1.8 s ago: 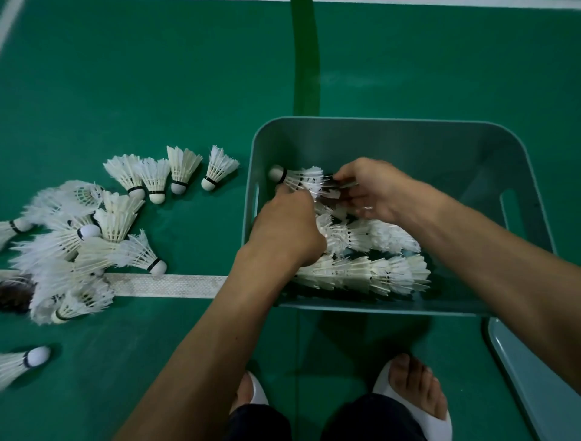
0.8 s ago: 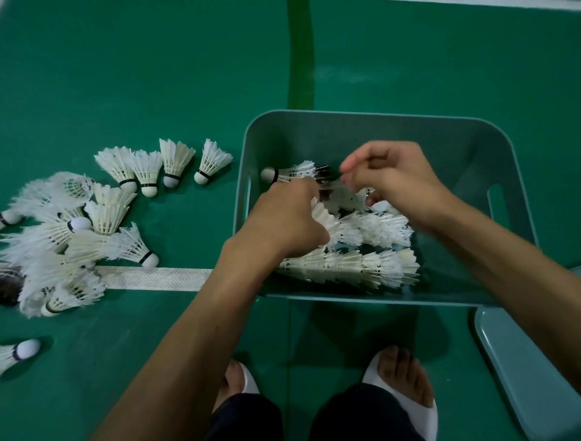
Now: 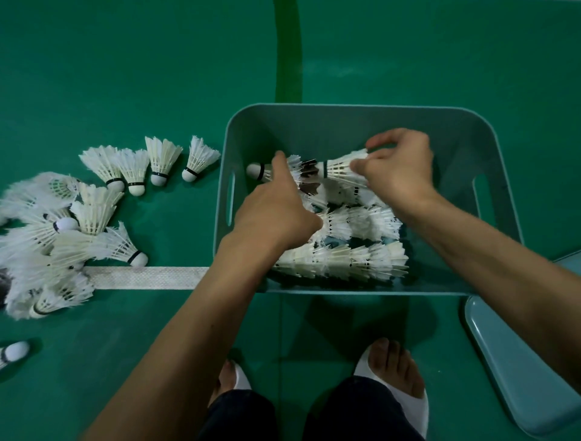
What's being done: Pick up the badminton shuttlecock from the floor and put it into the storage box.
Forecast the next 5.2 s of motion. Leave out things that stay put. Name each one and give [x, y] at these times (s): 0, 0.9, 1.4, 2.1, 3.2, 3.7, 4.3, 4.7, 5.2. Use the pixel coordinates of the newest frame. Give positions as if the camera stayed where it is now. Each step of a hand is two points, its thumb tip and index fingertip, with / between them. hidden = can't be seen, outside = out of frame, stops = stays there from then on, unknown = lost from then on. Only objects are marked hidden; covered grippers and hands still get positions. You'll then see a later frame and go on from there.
white feather shuttlecock: [343, 168] [325, 168] stops
white feather shuttlecock: [199, 158] [199, 158] [199, 158] [182, 168] [173, 83] [357, 118] [356, 170] [342, 171] [342, 171]
frayed white shuttlecock: [122, 246] [122, 246] [117, 246] [111, 245] [150, 170] [147, 131] [310, 135] [303, 161] [327, 161]
cream feather shuttlecock: [75, 247] [75, 247] [75, 247] [75, 247] hidden hidden [334, 180] [322, 201] [346, 200]
left hand: [318, 217]/[281, 147] [317, 207]/[286, 177] [141, 214]/[125, 207] [135, 246]/[121, 269] [169, 190]/[137, 197] [183, 139]/[165, 167] [337, 155]/[329, 161] [326, 171]/[310, 175] [349, 172]/[344, 176]
right hand: [349, 163]/[364, 147] [377, 128]/[365, 149] [165, 100]/[202, 138] [169, 155]/[169, 156] [159, 45]/[177, 71] [387, 85]/[384, 109] [349, 146]/[354, 167] [346, 132]/[347, 161] [364, 193]/[374, 194]

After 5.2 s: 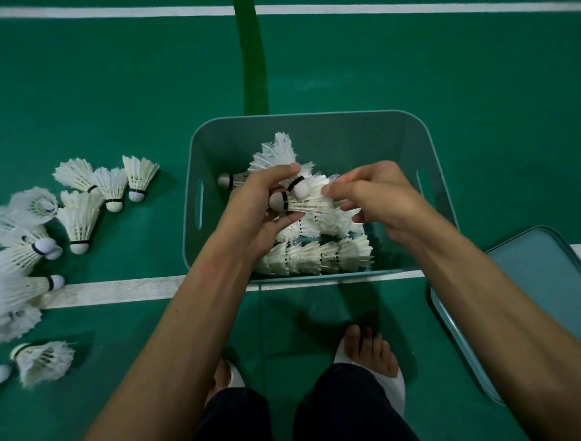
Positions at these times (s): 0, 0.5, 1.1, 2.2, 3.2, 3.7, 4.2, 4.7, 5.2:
frayed white shuttlecock: [281, 164] [273, 188] [298, 196] [343, 172] hidden hidden hidden hidden [336, 173]
cream feather shuttlecock: [304, 198] [334, 174] [322, 174] stops
cream feather shuttlecock: [139, 177] [139, 177] [139, 177] [139, 177] [139, 177] [130, 180] [157, 189] [150, 162] [313, 135]
white feather shuttlecock: [25, 254] [25, 254] [25, 254] [25, 254] [25, 254] [25, 254] [75, 241] [102, 270] [150, 225]
left hand: [303, 173]/[300, 177] [277, 209]/[263, 205] [288, 219]/[287, 204] [291, 207]/[288, 169] [183, 197]/[183, 187] [78, 238]/[58, 230] [80, 239]/[41, 226] [91, 277]/[74, 245] [139, 211]/[123, 209]
right hand: [320, 191]/[331, 191] [362, 165]/[355, 169] [341, 157]/[348, 164] [346, 168]/[342, 170] [245, 158]/[248, 165] [96, 188]/[109, 177] [105, 165]/[112, 160] [97, 131]/[113, 138] [314, 58]/[310, 120]

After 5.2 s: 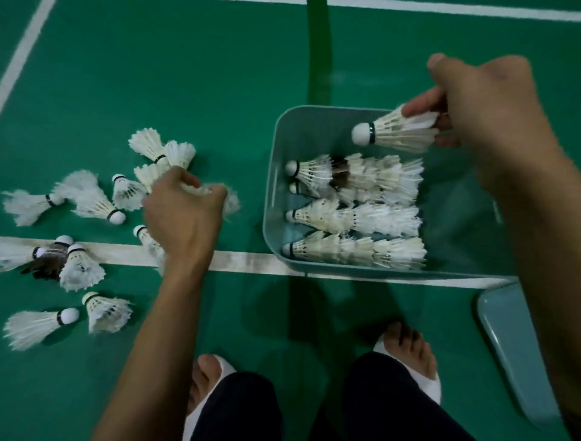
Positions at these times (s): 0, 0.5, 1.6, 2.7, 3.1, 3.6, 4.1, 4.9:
cream feather shuttlecock: [397, 131] [440, 176] [418, 176] [414, 181] stops
white feather shuttlecock: [221, 199] [378, 182] [387, 223] [342, 218] [305, 196] [296, 198] stops
cream feather shuttlecock: hidden hidden [397, 193] [337, 176] [344, 198] [351, 222] [362, 203] [333, 195]
left hand: [216, 184]/[201, 181] [375, 155]/[360, 149] [396, 211]/[404, 175] [351, 144]/[325, 140] [344, 253]/[330, 225] [364, 253]/[340, 215] [327, 243]/[327, 183] [313, 229]/[311, 183]
right hand: [430, 54]/[407, 115] [461, 127]/[454, 160] [437, 123]/[424, 146] [347, 206]/[353, 211] [318, 198]/[321, 197] [355, 203]/[364, 212] [378, 208]/[387, 202] [337, 204]/[341, 199]

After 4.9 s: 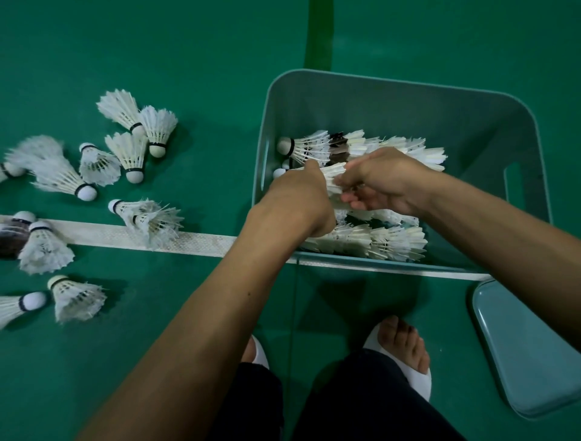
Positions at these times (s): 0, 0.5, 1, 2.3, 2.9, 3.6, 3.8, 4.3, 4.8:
frayed white shuttlecock: [135, 215] [135, 215] [135, 215] [177, 201] [402, 168] [391, 172] [388, 173] [380, 176] hidden
frayed white shuttlecock: [163, 225] [163, 225] [163, 225] [161, 181] [211, 143] [341, 201] [347, 202] [382, 217] [353, 194]
cream feather shuttlecock: [129, 155] [129, 155] [129, 155] [140, 138] [204, 65] [361, 180] [365, 182] [422, 206] [364, 185]
left hand: [309, 214]/[309, 162] [222, 262]/[252, 223] [100, 278]/[102, 248] [171, 179]/[156, 143] [251, 132]/[221, 88] [374, 216]/[353, 211] [381, 221]/[360, 216] [441, 246]/[407, 212] [337, 217]/[343, 187]
right hand: [336, 187]/[341, 182] [341, 146]/[348, 162] [148, 241]/[153, 242] [180, 200]/[165, 178] [425, 147]/[428, 145] [370, 170]/[366, 170] [366, 165]/[364, 168] [429, 204]/[454, 214] [376, 193]/[385, 195]

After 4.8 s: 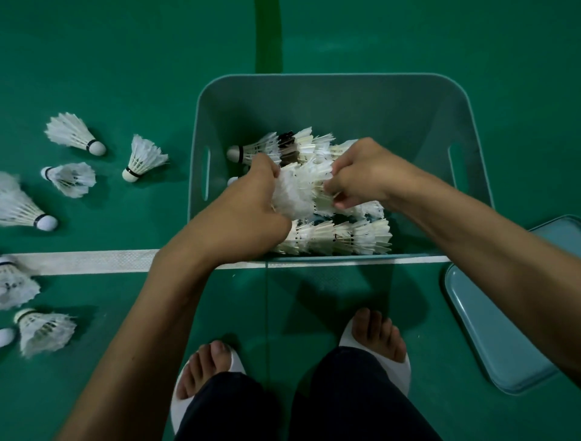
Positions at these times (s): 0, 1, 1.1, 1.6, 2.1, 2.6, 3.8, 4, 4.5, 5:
frayed white shuttlecock: [292, 194] [356, 188] [346, 188] [346, 188] [341, 192] stops
white feather shuttlecock: [143, 158] [143, 158] [143, 158] [143, 158] [143, 158] [147, 158] [175, 67] [388, 104] [374, 190] [368, 197]
green-banded white shuttlecock: [45, 330] [45, 330] [45, 330] [45, 330] [53, 326] [62, 322] [132, 105] [288, 117] [297, 159] [311, 140]
white feather shuttlecock: [15, 283] [15, 283] [15, 283] [15, 283] [15, 283] [15, 283] [85, 64] [265, 74] [304, 128] [330, 164]
left hand: [282, 219]/[284, 188] [319, 213]/[327, 162] [318, 212]/[327, 161] [313, 206]/[324, 153] [29, 300]/[8, 299] [51, 321]/[27, 323] [124, 103]/[92, 95] [302, 130]/[277, 102] [323, 176]/[300, 178] [322, 129]/[325, 140]
right hand: [326, 189]/[333, 190] [371, 185]/[370, 189] [349, 192]/[354, 189] [338, 174]/[359, 193] [65, 202]/[86, 230] [134, 189]/[130, 181] [179, 45]/[169, 42] [411, 97]/[430, 58] [390, 188]/[378, 180] [361, 189]/[380, 183]

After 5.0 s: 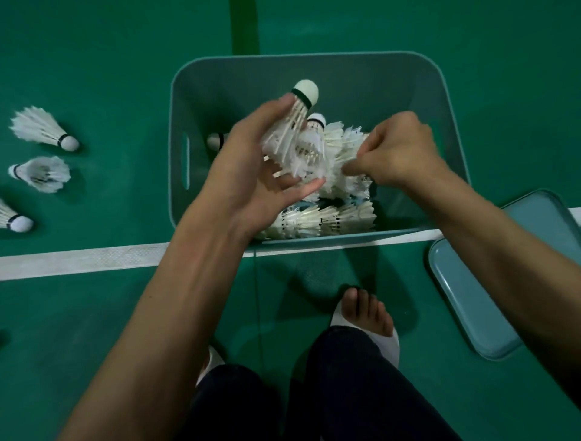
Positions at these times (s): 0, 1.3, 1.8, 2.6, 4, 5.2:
green-banded white shuttlecock: [290, 123] [279, 151] [272, 127] [263, 207] hidden hidden
white feather shuttlecock: [310, 145] [369, 177] [362, 176] hidden hidden hidden
frayed white shuttlecock: [42, 173] [42, 173] [42, 173] [42, 173] [42, 173] [68, 193]
left hand: [299, 108]/[304, 121] [302, 158]/[286, 153] [277, 109]/[269, 142] [234, 194]/[229, 177] outside [88, 400]/[56, 375]
right hand: [343, 170]/[360, 164] [391, 172]/[379, 165] [365, 171]/[370, 174] [261, 210]/[267, 203] outside/[14, 287] [45, 208]/[46, 200]

